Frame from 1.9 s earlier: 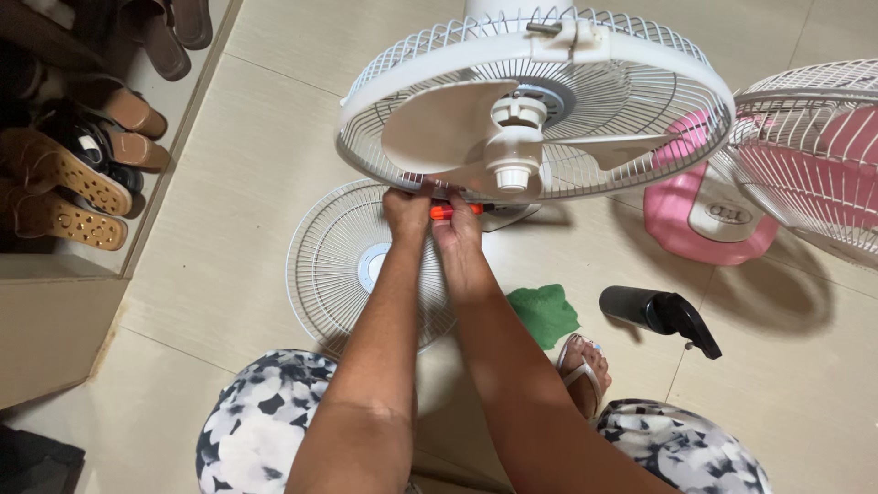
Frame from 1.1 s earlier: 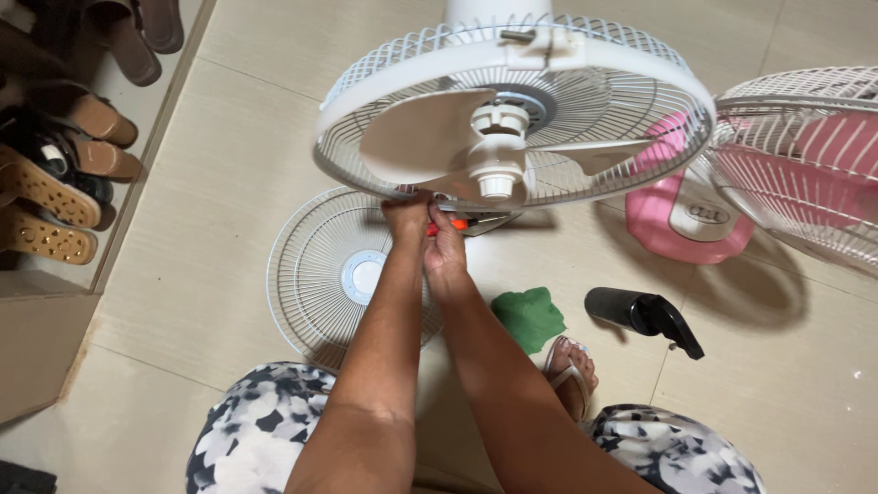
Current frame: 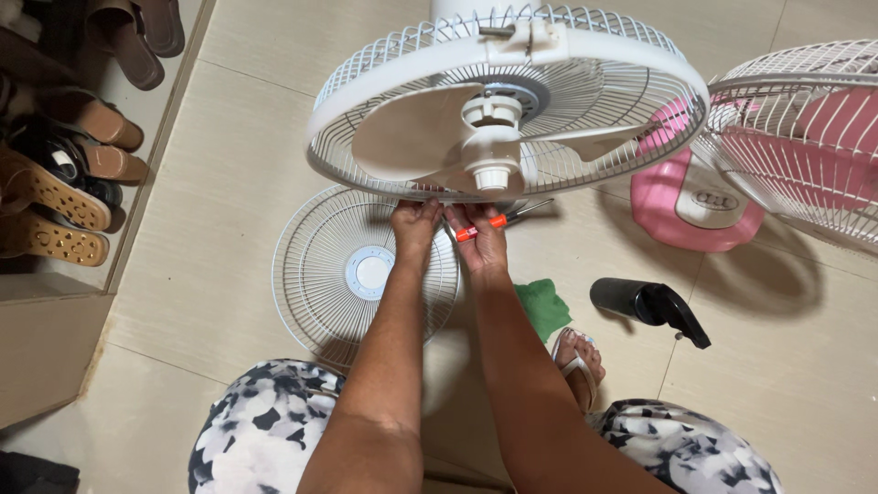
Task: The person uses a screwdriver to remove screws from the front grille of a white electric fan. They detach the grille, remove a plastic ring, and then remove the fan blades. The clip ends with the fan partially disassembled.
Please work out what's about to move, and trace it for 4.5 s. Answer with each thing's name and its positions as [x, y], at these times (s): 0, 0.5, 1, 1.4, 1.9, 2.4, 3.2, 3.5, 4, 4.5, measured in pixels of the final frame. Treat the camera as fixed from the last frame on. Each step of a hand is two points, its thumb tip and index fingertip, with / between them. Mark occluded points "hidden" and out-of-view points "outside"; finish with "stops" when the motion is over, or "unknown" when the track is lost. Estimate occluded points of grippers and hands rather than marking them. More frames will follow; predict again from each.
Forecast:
orange-handled screwdriver: [498, 221] [498, 215] [495, 211] [494, 210] [478, 218] [475, 224] [481, 221] [477, 222] [547, 203] [572, 201]
white electric fan: [502, 115] [499, 119] [495, 121] [492, 124] [492, 111] [507, 110] [485, 119] [483, 122] [490, 112] [477, 113]
left hand: [435, 201]/[432, 188] [436, 202]/[428, 188] [438, 198]/[429, 192] [436, 203]/[425, 195] [401, 193]/[395, 187] [395, 200]/[390, 189] [448, 234]/[466, 186] [452, 229]/[462, 183] [497, 228]/[522, 192] [519, 212]/[537, 174]
right hand: [470, 206]/[478, 188] [467, 204]/[475, 188] [464, 198]/[477, 185] [465, 199]/[474, 189] [458, 203]/[463, 191] [483, 202]/[474, 192] [484, 198]/[459, 182] [481, 200]/[459, 183] [539, 189]/[527, 181] [566, 187]/[553, 173]

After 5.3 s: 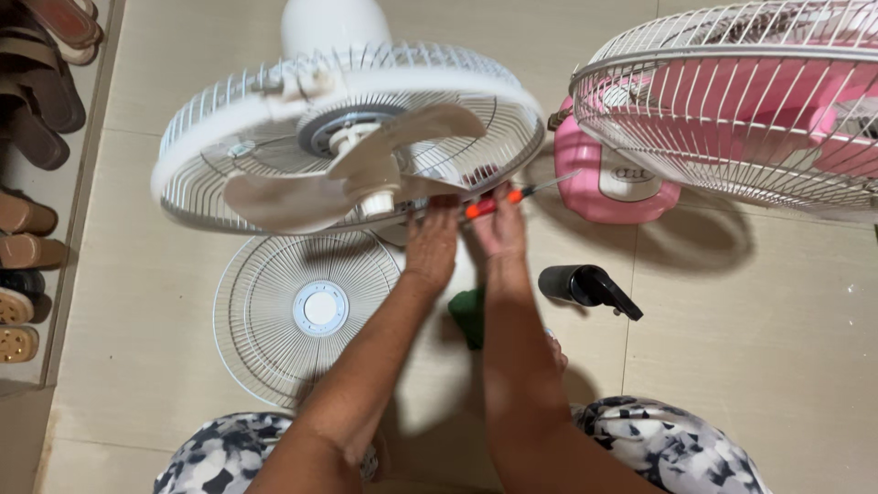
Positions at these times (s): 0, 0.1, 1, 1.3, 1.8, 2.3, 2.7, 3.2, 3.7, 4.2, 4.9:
orange-handled screwdriver: [516, 196] [527, 186] [528, 192] [563, 157] [577, 151] [579, 120] [500, 81] [498, 111] [309, 246] [275, 231] [264, 221]
white electric fan: [354, 144] [349, 143] [337, 128] [343, 133] [351, 132] [373, 136] [395, 136] [395, 143] [428, 122] [430, 130] [424, 131]
left hand: [440, 237]/[454, 189] [459, 241]/[471, 184] [496, 210]/[475, 153] [504, 207]/[489, 142] [535, 189]/[505, 118] [521, 209]/[505, 127] [269, 142]/[265, 115] [198, 210]/[195, 195] [245, 211]/[249, 195] [247, 217]/[250, 213] [251, 217]/[238, 209]
right hand: [503, 184]/[494, 172] [511, 178]/[504, 167] [504, 183]/[497, 161] [531, 148]/[524, 137] [533, 145]/[541, 137] [522, 125]/[521, 103] [491, 115]/[482, 86] [490, 138]/[481, 111] [279, 263]/[267, 256] [274, 246]/[269, 175] [261, 253]/[282, 179]

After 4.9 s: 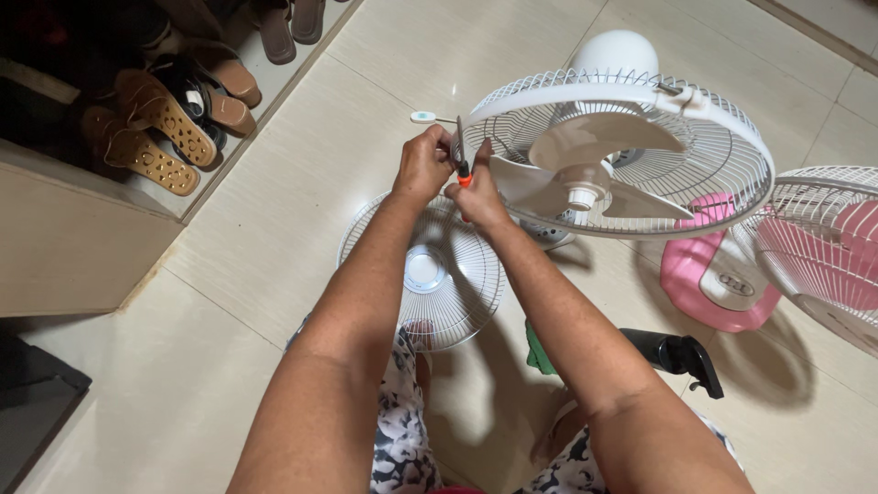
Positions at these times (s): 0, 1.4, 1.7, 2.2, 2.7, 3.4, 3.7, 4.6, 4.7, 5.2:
orange-handled screwdriver: [462, 166] [454, 247] [512, 271] [507, 244] [492, 235] [498, 240] [508, 249] [495, 309] [519, 304] [662, 322]
round white wire front grille: [423, 270] [423, 270] [423, 270] [423, 270] [423, 270] [423, 270] [423, 270] [433, 266] [446, 270] [548, 299]
white electric fan: [606, 159] [606, 157] [607, 157] [587, 155] [579, 160] [597, 156] [592, 153] [609, 162] [606, 149] [606, 149]
left hand: [457, 158]/[452, 147] [453, 154]/[449, 146] [456, 140]/[453, 136] [457, 184]/[452, 178] [444, 166]/[441, 160] [472, 116]/[476, 97] [465, 113]/[466, 103] [485, 141]/[464, 87] [489, 155]/[463, 107] [489, 332]/[487, 303]
right hand: [451, 189]/[491, 141] [444, 242]/[470, 213] [503, 257]/[495, 258] [517, 222]/[511, 213] [501, 213]/[492, 204] [511, 218]/[501, 211] [520, 225]/[514, 219] [479, 304]/[474, 307] [504, 293]/[499, 297] [644, 299]/[629, 306]

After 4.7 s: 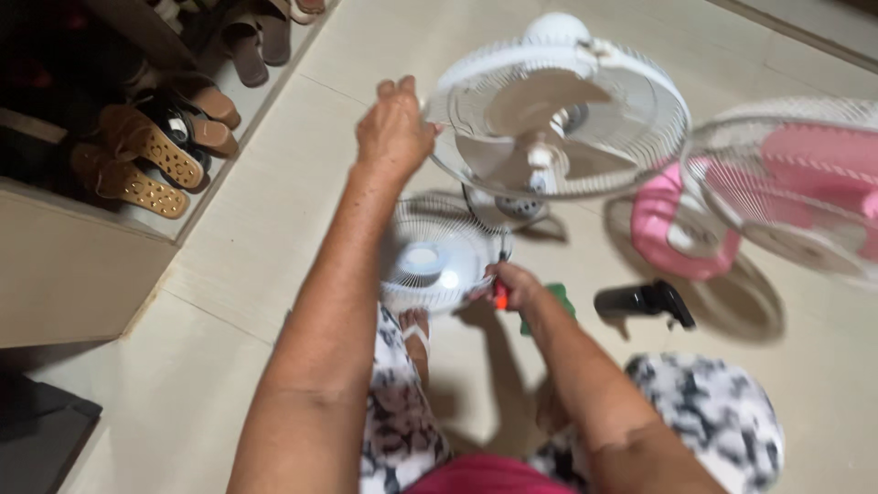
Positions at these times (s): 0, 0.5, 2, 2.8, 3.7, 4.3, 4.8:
orange-handled screwdriver: [501, 281] [626, 269] [768, 103] [731, 171] [719, 113] [733, 118] [729, 110]
round white wire front grille: [428, 257] [517, 269] [558, 150] [596, 159] [552, 142] [551, 137] [545, 141]
left hand: [440, 130]/[412, 91] [464, 291]/[461, 268] [493, 38]/[487, 75] [512, 110]/[481, 145] [506, 42]/[484, 93] [505, 32]/[494, 50] [524, 65]/[493, 40]
right hand: [486, 273]/[482, 277] [606, 250]/[595, 260] [721, 89]/[720, 107] [683, 184]/[677, 174] [675, 111]/[675, 118] [694, 105]/[698, 118] [696, 96]/[696, 111]

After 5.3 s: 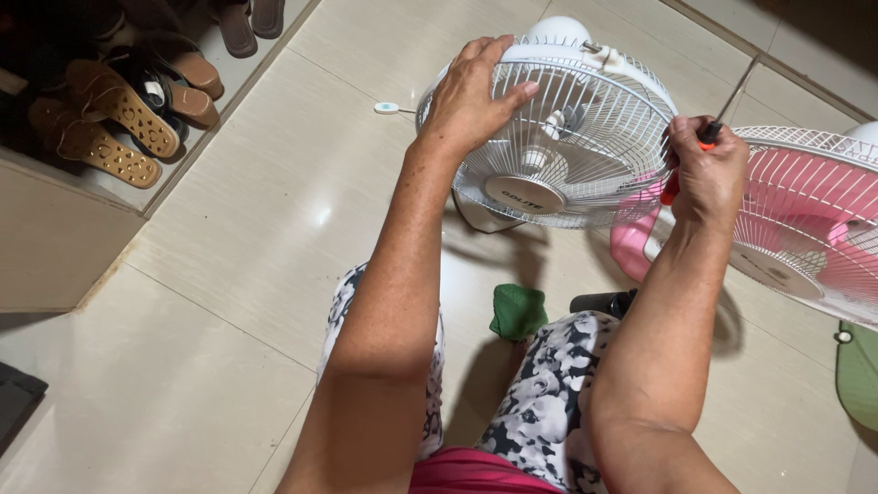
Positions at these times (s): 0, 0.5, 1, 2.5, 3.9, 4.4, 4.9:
orange-handled screwdriver: [709, 134] [719, 141] [711, 137] [688, 125] [610, 229] [716, 164] [758, 173]
round white wire front grille: [545, 147] [551, 148] [544, 149] [541, 142] [476, 288] stops
left hand: [533, 89]/[505, 40] [522, 76]/[483, 42] [516, 83]/[484, 45] [529, 130]/[483, 39] [528, 349]/[528, 331] [494, 376]/[492, 368] [474, 370]/[473, 369]
right hand: [676, 117]/[678, 132] [685, 124]/[687, 135] [679, 120]/[680, 132] [660, 103]/[667, 98] [624, 199]/[623, 200] [706, 135]/[718, 122] [754, 140]/[764, 124]

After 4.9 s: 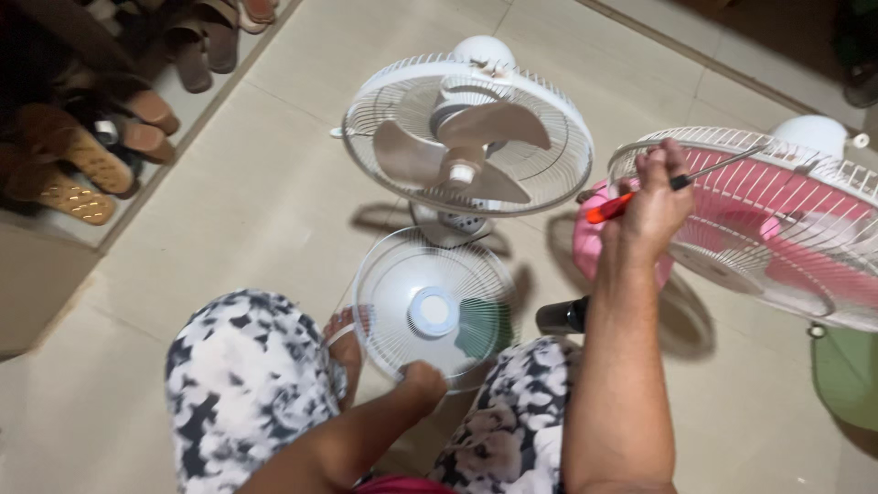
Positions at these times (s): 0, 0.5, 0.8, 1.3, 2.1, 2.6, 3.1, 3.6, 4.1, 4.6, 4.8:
orange-handled screwdriver: [665, 187] [582, 242] [509, 268] [461, 260] [444, 250] [446, 251] [443, 261] [439, 256] [453, 254] [456, 253] [456, 247]
round white wire front grille: [432, 312] [435, 239] [456, 178] [463, 200] [446, 225] [445, 222] [448, 207] [450, 208] [456, 187] [463, 172] [465, 170]
left hand: [433, 400]/[433, 399] [435, 177]/[437, 173] [431, 93]/[413, 121] [428, 133]/[410, 153] [438, 169]/[414, 178] [440, 153]/[416, 164] [449, 131]/[425, 145] [451, 142]/[430, 151] [458, 110]/[443, 112] [464, 83]/[462, 74] [465, 84]/[460, 78]
right hand: [654, 155]/[665, 139] [618, 209]/[620, 204] [537, 246]/[535, 237] [477, 236]/[469, 218] [466, 223]/[452, 206] [474, 226]/[458, 209] [466, 233]/[455, 220] [467, 216]/[448, 204] [468, 234]/[463, 225] [473, 235]/[464, 222] [469, 230]/[459, 214]

